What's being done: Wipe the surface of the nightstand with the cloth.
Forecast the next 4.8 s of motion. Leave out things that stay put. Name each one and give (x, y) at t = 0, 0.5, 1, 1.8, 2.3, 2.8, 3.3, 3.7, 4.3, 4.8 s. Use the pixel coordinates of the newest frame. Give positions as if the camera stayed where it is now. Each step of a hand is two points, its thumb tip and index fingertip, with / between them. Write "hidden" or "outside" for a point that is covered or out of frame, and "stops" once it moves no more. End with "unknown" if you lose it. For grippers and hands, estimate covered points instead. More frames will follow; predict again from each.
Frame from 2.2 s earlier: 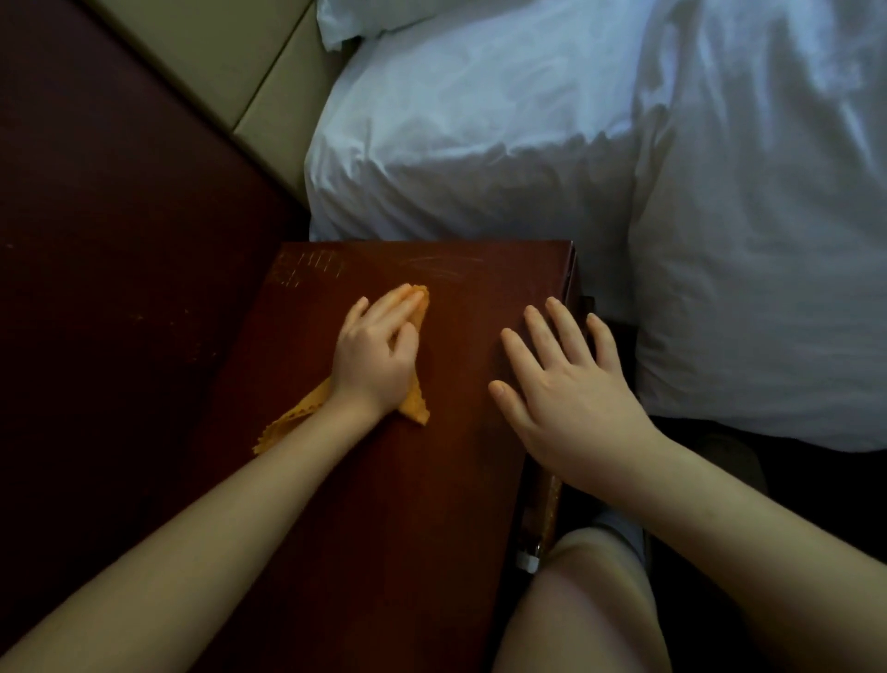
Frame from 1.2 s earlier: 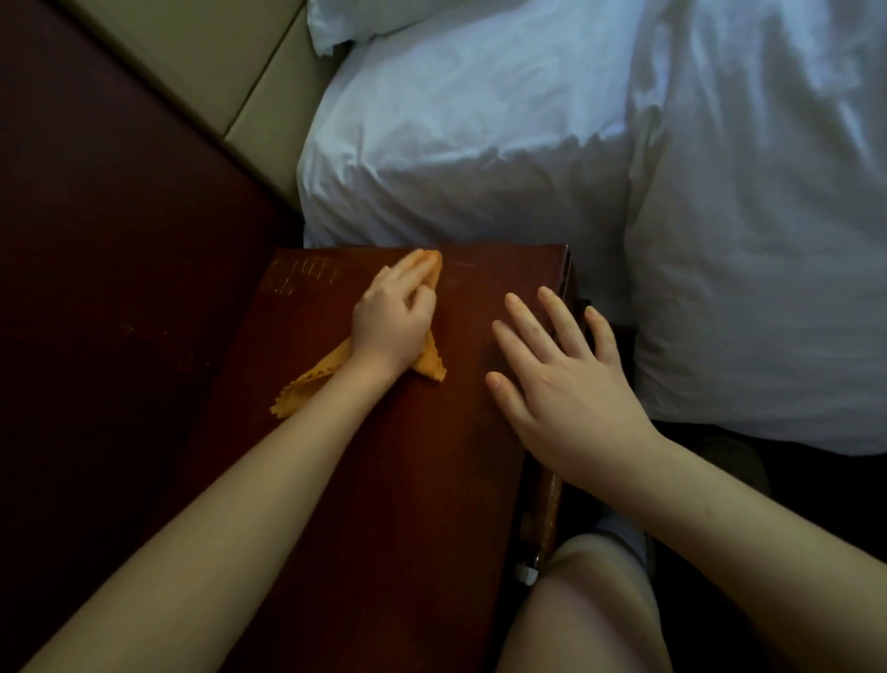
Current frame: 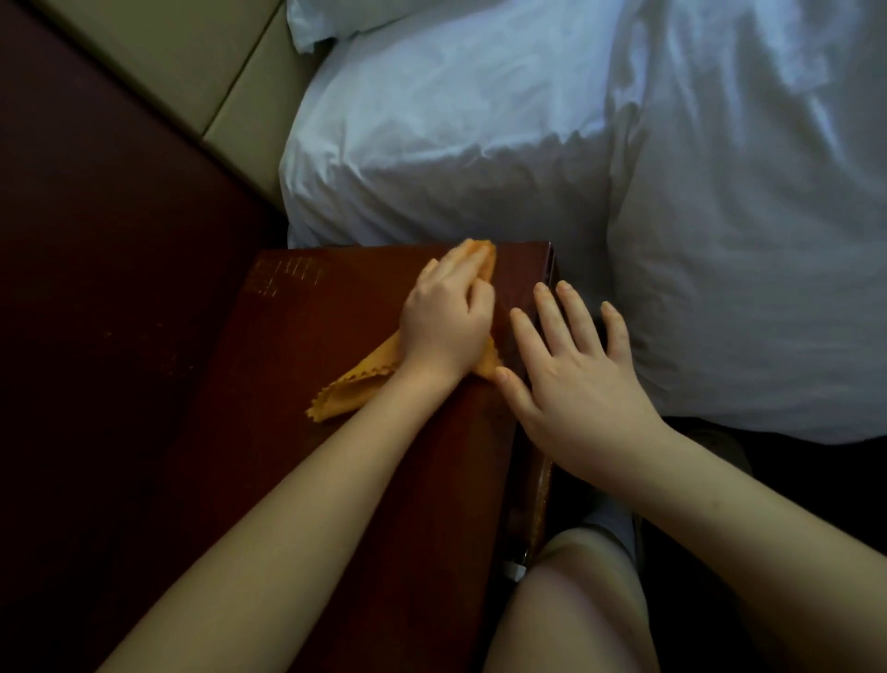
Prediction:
orange cloth: (398, 355) (401, 344) (397, 451) (259, 373) (254, 358) (263, 319) (274, 307) (273, 336) (280, 341) (286, 326)
left hand: (476, 275)/(484, 240) (432, 275)/(436, 243) (497, 400)/(516, 357) (239, 330)/(247, 307) (242, 315)/(250, 290) (247, 276)/(253, 256) (252, 262)/(258, 245) (241, 291)/(247, 270) (250, 294)/(260, 272) (253, 280)/(259, 261)
right hand: (496, 360)/(510, 289) (549, 346)/(564, 277) (576, 331)/(591, 266) (420, 381)/(426, 335) (400, 387)/(404, 341) (404, 385)/(406, 340) (407, 382)/(406, 337) (412, 377)/(414, 335) (418, 375)/(424, 334) (418, 376)/(421, 336)

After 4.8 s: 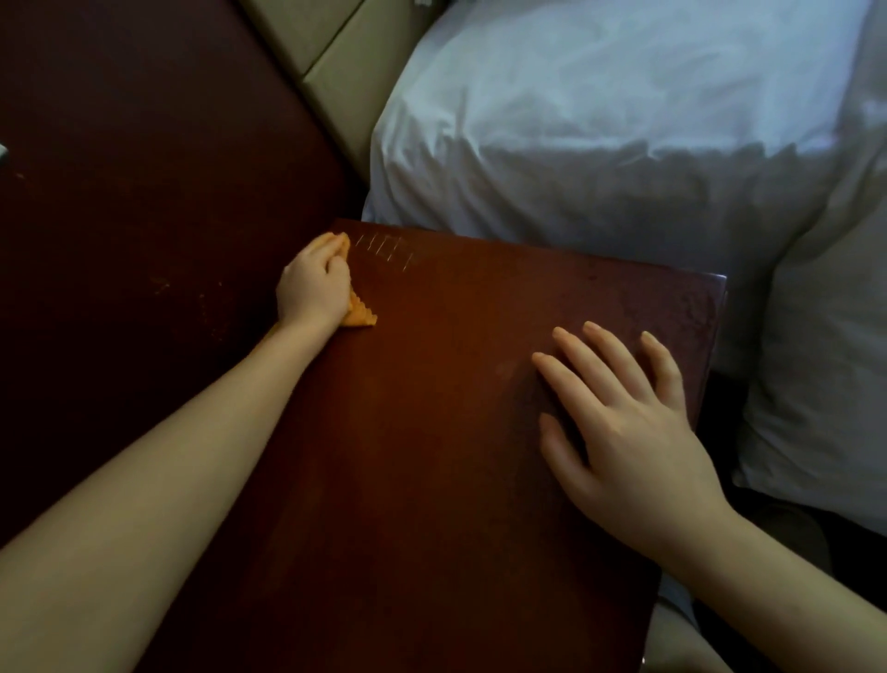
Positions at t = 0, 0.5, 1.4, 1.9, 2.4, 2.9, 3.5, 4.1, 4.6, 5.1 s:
orange cloth: (353, 308) (352, 312) (368, 314) (365, 309) (373, 297) (376, 299) (380, 312) (401, 317) (435, 390) (444, 393)
left hand: (330, 250)/(337, 230) (336, 250)/(347, 231) (360, 252)/(374, 228) (362, 248)/(376, 224) (362, 241)/(373, 218) (351, 238)/(357, 219) (358, 246)/(368, 224) (372, 251)/(377, 229) (488, 322)/(507, 280) (541, 308)/(545, 264)
right hand: (543, 411)/(540, 359) (546, 410)/(543, 357) (541, 415)/(539, 358) (535, 421)/(534, 360) (538, 417)/(540, 357) (537, 421)/(539, 360) (539, 418)/(538, 357) (536, 416)/(528, 351) (573, 402)/(560, 338) (679, 406)/(679, 333)

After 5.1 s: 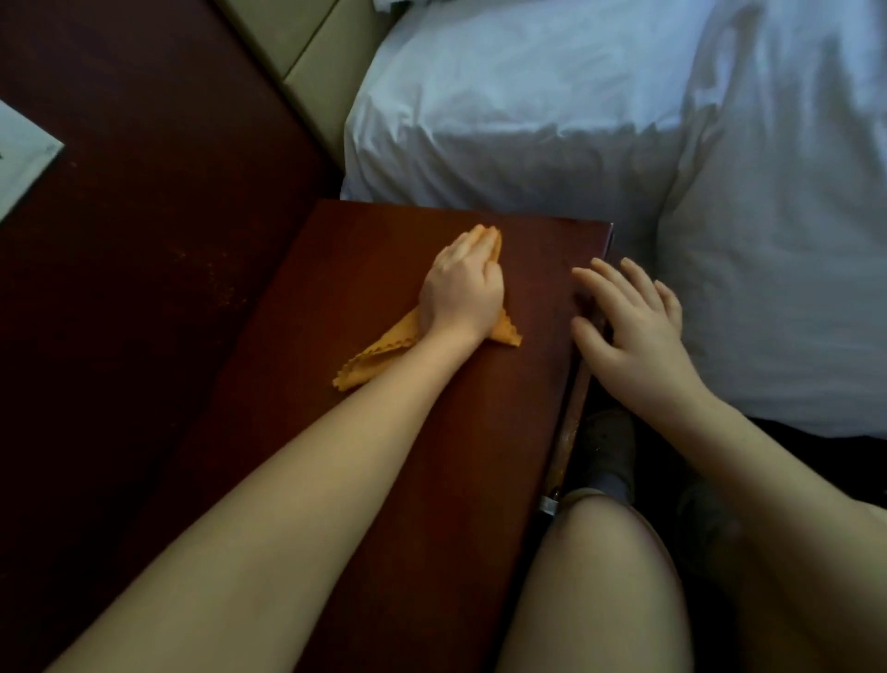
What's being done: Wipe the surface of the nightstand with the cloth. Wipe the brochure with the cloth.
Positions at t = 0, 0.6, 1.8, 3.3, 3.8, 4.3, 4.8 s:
orange cloth: (413, 330) (426, 527) hidden hidden outside outside outside
left hand: (483, 257)/(486, 224) (392, 439)/(403, 439) unknown
right hand: (576, 315)/(576, 264) (449, 516)/(455, 470) unknown

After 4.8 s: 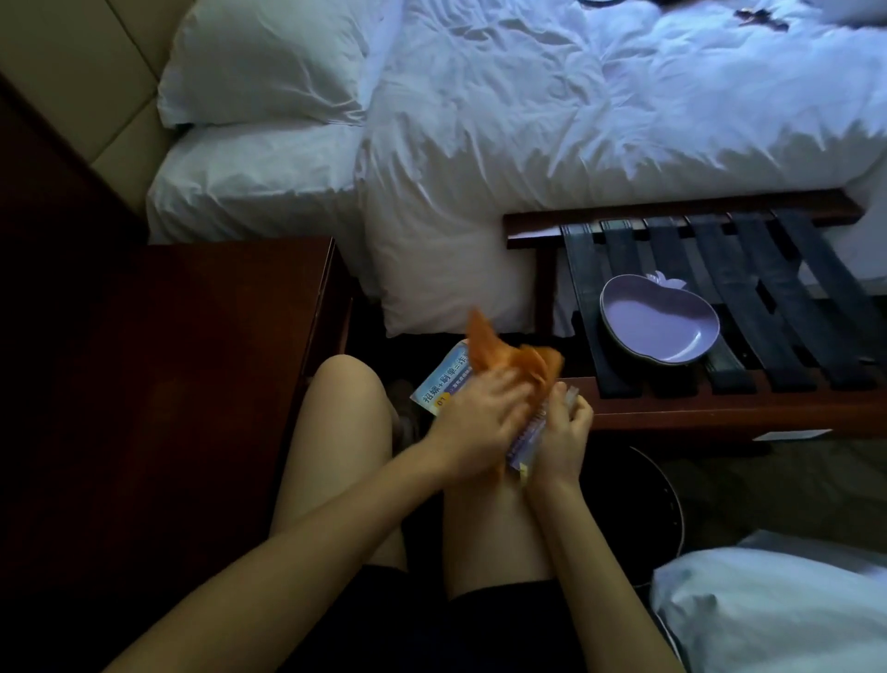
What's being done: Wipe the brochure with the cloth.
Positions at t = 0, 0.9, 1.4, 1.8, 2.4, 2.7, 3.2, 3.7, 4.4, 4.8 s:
orange cloth: (510, 361) (447, 348) (505, 397) (564, 283) (634, 414) (588, 358) (591, 358) (579, 355) (592, 318) (574, 321)
printed brochure stand: (478, 402) (459, 319) (552, 350) (591, 410) (575, 387) (604, 423) (603, 425) (599, 419) (583, 411) (592, 413)
left hand: (526, 400)/(533, 374) (428, 254)/(447, 276) (512, 318)/(502, 309) (513, 245)/(564, 246) (623, 459)/(640, 441) (593, 378)/(599, 353) (597, 377)/(604, 354) (579, 371)/(586, 349) (587, 280)/(596, 285) (633, 332)/(599, 335)
right hand: (558, 384)/(558, 390) (459, 375)/(481, 337) (597, 372)/(603, 361) (630, 423)/(639, 416) (649, 431)/(646, 422) (646, 428)/(648, 425) (644, 430)/(648, 428) (643, 428)/(647, 426) (646, 437)/(642, 423) (654, 435)/(651, 425)

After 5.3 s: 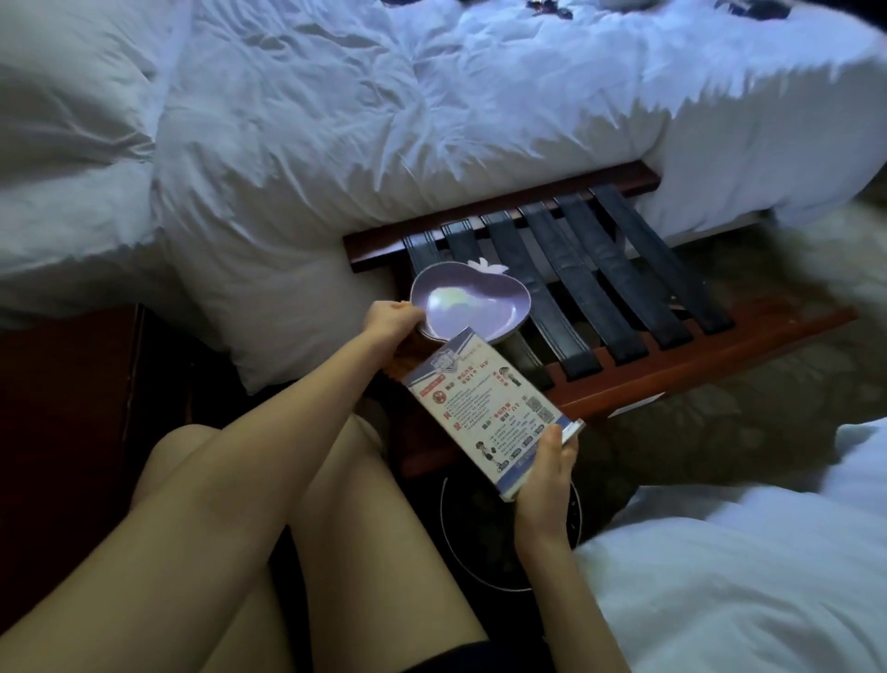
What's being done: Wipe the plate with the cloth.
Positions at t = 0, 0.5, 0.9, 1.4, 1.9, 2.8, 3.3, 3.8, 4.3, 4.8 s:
orange cloth: (406, 352) (397, 375) (416, 402) (378, 409) (442, 426) (456, 431) (430, 432) (464, 396) (351, 406) (402, 458)
printed brochure stand: (488, 408) (493, 366) (490, 406) (491, 418) (492, 435) stops
purple apple-shaped plate: (470, 301) (450, 293) (475, 323) (488, 383) (464, 398) (463, 403) (458, 421) (457, 421) (444, 424) (455, 347)
left hand: (423, 324)/(424, 325) (400, 325)/(401, 329) (427, 353)/(424, 357) (384, 331)/(383, 358) (495, 456)/(516, 414) (498, 454)/(513, 417) (447, 439)/(458, 412) (469, 402)/(475, 366) (330, 374)/(344, 388) (365, 343)/(431, 369)
right hand: (549, 425)/(548, 413) (554, 335)/(586, 351) (534, 357)/(559, 344) (529, 410)/(559, 391) (519, 432)/(532, 402) (532, 427)/(539, 397) (514, 420)/(516, 394) (516, 420)/(521, 392) (498, 437)/(506, 412) (524, 363)/(510, 367)

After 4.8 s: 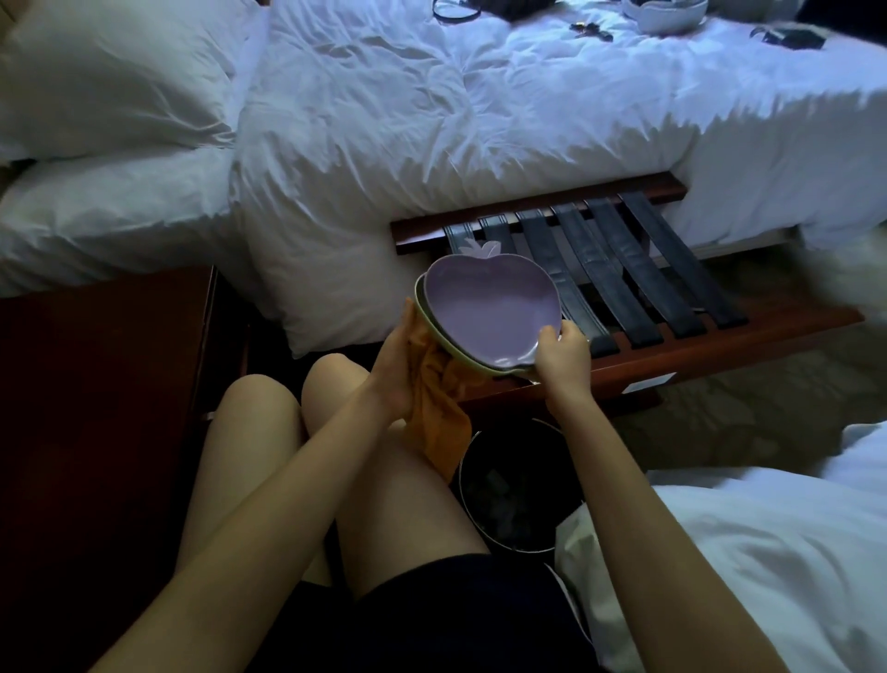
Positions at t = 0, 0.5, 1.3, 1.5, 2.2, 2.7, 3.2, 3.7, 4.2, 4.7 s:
orange cloth: (439, 398) (437, 399) (425, 394) (425, 393) (410, 263) (489, 398) (463, 375) (495, 371) (478, 417) (448, 404)
purple apple-shaped plate: (492, 308) (538, 295) stops
green apple-shaped plate: (450, 347) (465, 324) (449, 309) (443, 306) (459, 366) (482, 387) (477, 393) (480, 394) (469, 391) (467, 402)
left hand: (417, 297)/(470, 326) (433, 328)/(455, 343) (411, 324)/(425, 331) (406, 328)/(422, 336) (367, 242)/(334, 227) (493, 405)/(498, 393) (467, 387)/(473, 364) (500, 378)/(505, 366) (461, 430)/(476, 436) (448, 412)/(454, 404)
right hand: (550, 328)/(537, 331) (592, 287)/(579, 298) (576, 326)/(584, 304) (541, 294)/(563, 282) (502, 363)/(506, 344) (531, 381)/(529, 362) (531, 382)/(528, 363) (533, 385)/(527, 365) (523, 384)/(517, 364) (517, 388)/(514, 366)

